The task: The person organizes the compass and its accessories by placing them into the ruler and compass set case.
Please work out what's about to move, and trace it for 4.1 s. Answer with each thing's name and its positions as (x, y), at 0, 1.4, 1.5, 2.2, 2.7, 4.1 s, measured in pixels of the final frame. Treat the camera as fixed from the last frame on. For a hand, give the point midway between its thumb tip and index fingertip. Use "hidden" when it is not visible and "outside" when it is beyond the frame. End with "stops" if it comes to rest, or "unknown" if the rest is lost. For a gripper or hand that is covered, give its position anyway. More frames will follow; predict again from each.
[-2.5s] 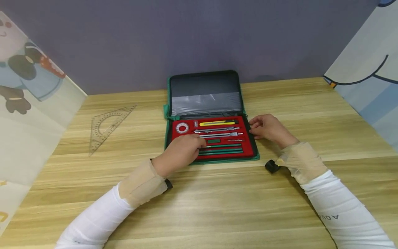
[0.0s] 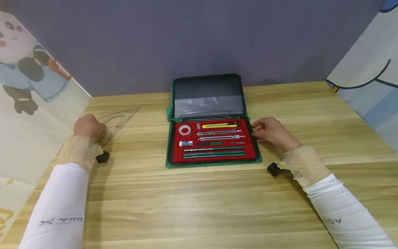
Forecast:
left hand: (98, 130) (102, 131) (100, 129) (93, 127) (93, 122) unknown
right hand: (255, 130) (255, 130) (255, 130) (255, 130) (257, 121) unknown

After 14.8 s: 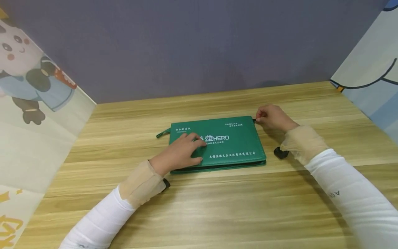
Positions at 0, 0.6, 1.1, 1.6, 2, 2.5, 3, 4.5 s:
green zippered compass set case: (216, 142) (216, 143) (216, 142) (218, 144) (217, 145) (213, 136) stops
left hand: (206, 153) (206, 154) (206, 154) (206, 154) (206, 154) (207, 146) stops
right hand: (259, 120) (262, 124) (265, 132) (269, 145) (266, 146) (259, 129) (261, 129) (252, 156)

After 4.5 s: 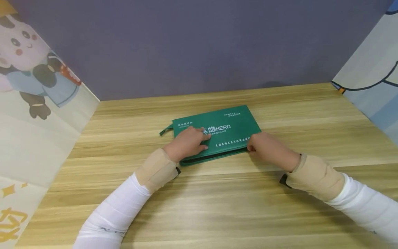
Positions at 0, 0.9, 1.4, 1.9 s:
right hand: (255, 155) (237, 157) (244, 146) unknown

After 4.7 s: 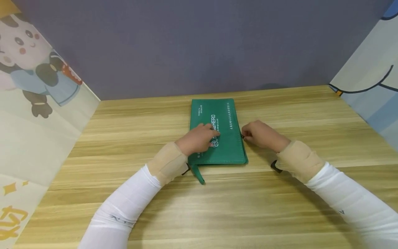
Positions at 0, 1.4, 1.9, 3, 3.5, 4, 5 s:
right hand: (248, 140) (256, 159) (255, 164) (242, 171) (235, 172) (224, 172) (204, 172)

